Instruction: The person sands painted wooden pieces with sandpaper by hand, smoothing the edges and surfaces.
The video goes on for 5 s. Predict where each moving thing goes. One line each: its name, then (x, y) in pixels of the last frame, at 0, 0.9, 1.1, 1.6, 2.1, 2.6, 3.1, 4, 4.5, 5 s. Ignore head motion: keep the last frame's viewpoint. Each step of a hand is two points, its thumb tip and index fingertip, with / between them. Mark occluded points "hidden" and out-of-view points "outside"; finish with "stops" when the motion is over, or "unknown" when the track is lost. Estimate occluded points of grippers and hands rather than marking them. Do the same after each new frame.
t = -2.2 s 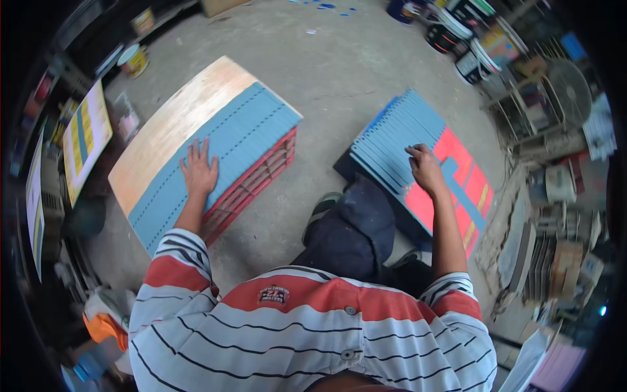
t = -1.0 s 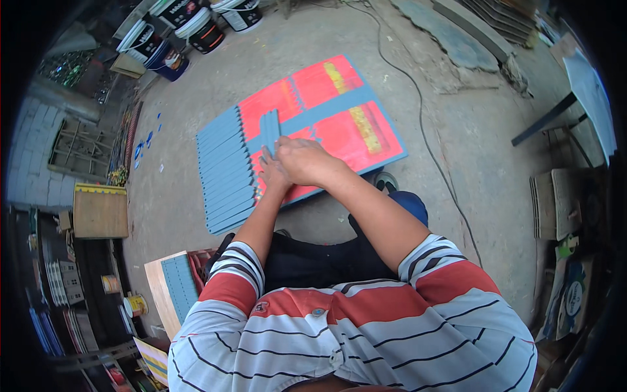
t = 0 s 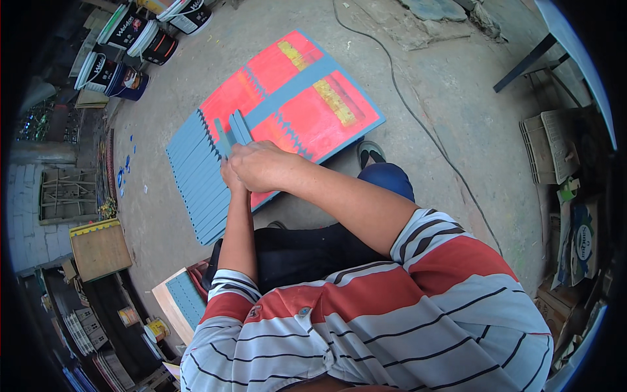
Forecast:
blue-gray painted wooden piece: (224, 144) (227, 145) (226, 146) (231, 146) (230, 150) (224, 179) (201, 192) (190, 235) (190, 234) (195, 233)
folded gray sandpaper: hidden (251, 99) (250, 100) (251, 101) (248, 105) hidden hidden (229, 196) stops
left hand: (244, 152)/(242, 153) (238, 171)/(247, 160) (238, 172)/(246, 161) (244, 170)/(252, 161) (247, 170)/(256, 161) (221, 167)/(246, 160) (214, 174)/(225, 162) (215, 215)/(228, 213) (213, 214)/(230, 215) (216, 214)/(235, 213)
right hand: (244, 176)/(242, 168) (231, 100)/(238, 97) (228, 100)/(238, 103) (227, 105)/(239, 104) (227, 109)/(236, 108) (219, 144)/(220, 140) (221, 163)/(219, 156) (238, 204)/(220, 207) (239, 205)/(221, 211) (237, 200)/(219, 204)

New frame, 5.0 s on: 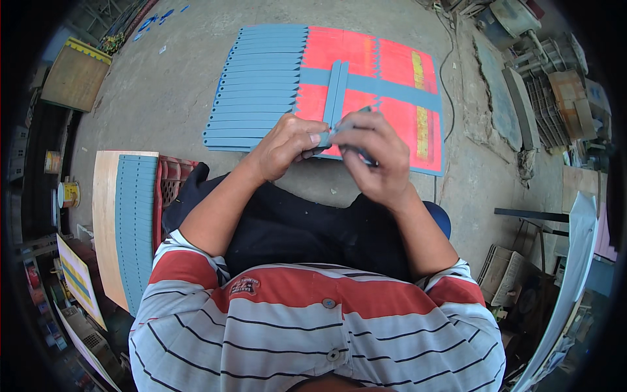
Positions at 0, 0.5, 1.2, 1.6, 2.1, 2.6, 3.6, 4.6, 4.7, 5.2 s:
blue-gray painted wooden piece: (319, 142) (318, 137) (315, 127) (312, 129) (321, 134) (321, 135) (331, 122) (309, 120) (311, 122) (315, 122)
folded gray sandpaper: (357, 136) (355, 130) (362, 116) (363, 121) (356, 120) (360, 116) (364, 107) stops
left hand: (317, 137)/(315, 149) (316, 129)/(315, 140) (316, 112)/(317, 137) (310, 110)/(318, 137) (322, 121)/(322, 141) (316, 117)/(325, 145) (325, 112)/(342, 119) (327, 121)/(322, 114) stops
right hand: (350, 144)/(342, 133) (349, 137)/(339, 128) (353, 128)/(341, 117) (358, 125)/(348, 115) (352, 131)/(340, 123) (349, 128)/(343, 118) (355, 121)/(349, 109) (363, 121)/(349, 111) (358, 128)/(345, 115) (358, 128)/(349, 117)

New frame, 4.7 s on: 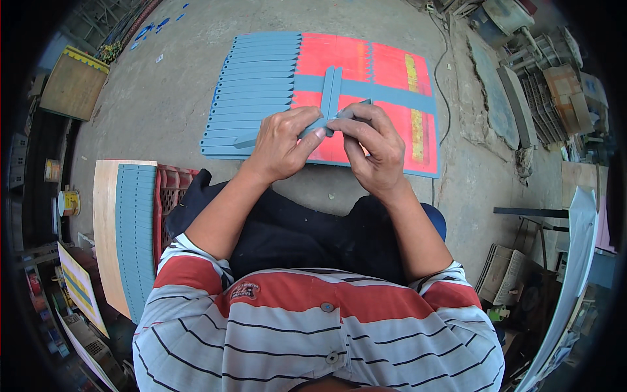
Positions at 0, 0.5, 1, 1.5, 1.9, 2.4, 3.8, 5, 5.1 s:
blue-gray painted wooden piece: (304, 130) (308, 130) (313, 120) (316, 119) (303, 127) (299, 136) (302, 123) (268, 124) (267, 127)
folded gray sandpaper: (351, 118) (352, 117) (357, 118) (358, 115) (349, 126) (333, 136) (338, 122) (344, 125) (339, 128)
left hand: (322, 131)/(315, 122) (319, 132)/(315, 127) (309, 115)/(324, 123) (311, 111)/(331, 113) (297, 104)/(315, 128) (316, 120)/(298, 120) (292, 105)/(293, 114) (299, 106)/(299, 114) (298, 106)/(298, 113)
right hand: (350, 135)/(336, 123) (350, 135)/(339, 124) (353, 126)/(340, 115) (348, 125)/(337, 113) (343, 132)/(333, 119) (328, 147)/(314, 138) (338, 133)/(322, 123) (343, 141)/(329, 132) (340, 145)/(323, 137)

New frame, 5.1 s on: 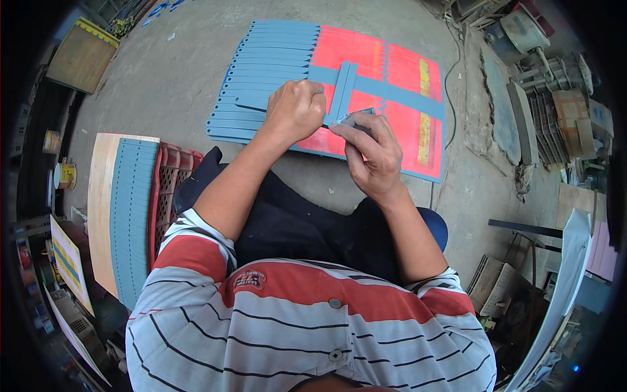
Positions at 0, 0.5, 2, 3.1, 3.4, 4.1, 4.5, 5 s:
blue-gray painted wooden piece: (279, 113) (296, 111) (287, 205) (283, 194) (280, 182) (274, 176) stops
folded gray sandpaper: (355, 122) (354, 120) (321, 256) (311, 236) (338, 233) (331, 234) stops
left hand: (313, 95)/(312, 102) (321, 101)/(321, 106) (280, 181)/(294, 177) (284, 160)/(310, 168) (270, 153)/(285, 151) (270, 158)/(278, 149) stops
right hand: (353, 138)/(338, 128) (351, 139)/(338, 126) (319, 259)/(301, 269) (306, 249)/(307, 242) (331, 240)/(330, 234) (331, 235)/(324, 233) stops

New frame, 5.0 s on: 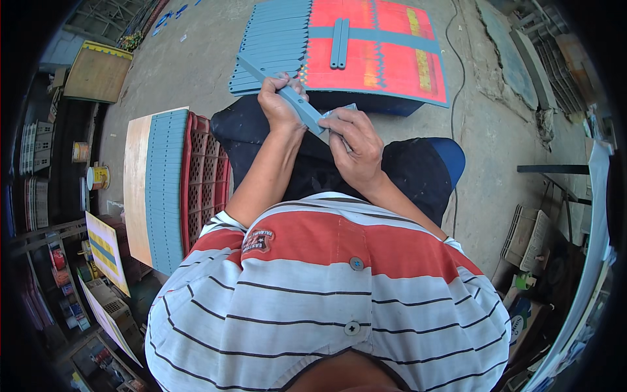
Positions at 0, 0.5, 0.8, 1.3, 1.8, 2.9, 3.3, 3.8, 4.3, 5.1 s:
blue-gray painted wooden piece: (287, 94) (286, 94) (287, 94) (293, 98) (286, 94) (285, 96) (295, 101) (297, 96) (317, 106) (318, 104)
left hand: (280, 77)/(286, 76) (276, 76)/(283, 76) (278, 75)/(285, 76) (283, 78)/(292, 80) (280, 76)/(283, 76) (278, 76)/(282, 77) (286, 81)/(294, 83) (289, 79)/(302, 81) (313, 90)/(328, 91) (313, 89)/(325, 90)

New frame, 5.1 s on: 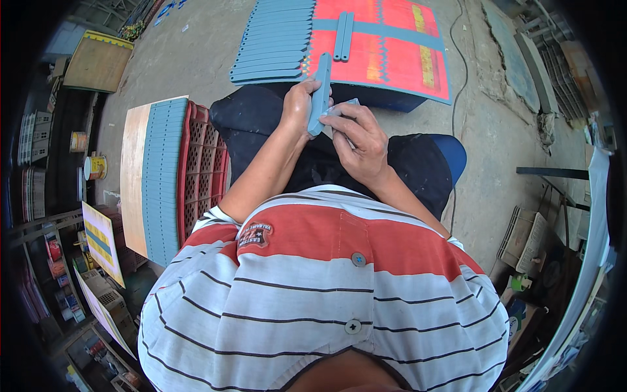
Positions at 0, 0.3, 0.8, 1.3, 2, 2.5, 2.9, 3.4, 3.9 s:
left hand: (315, 79)/(327, 81) (310, 78)/(321, 76) (319, 83)/(332, 85) (311, 80)/(322, 83) (311, 87)/(319, 89) (312, 85)/(325, 72) (321, 85)/(335, 71) stops

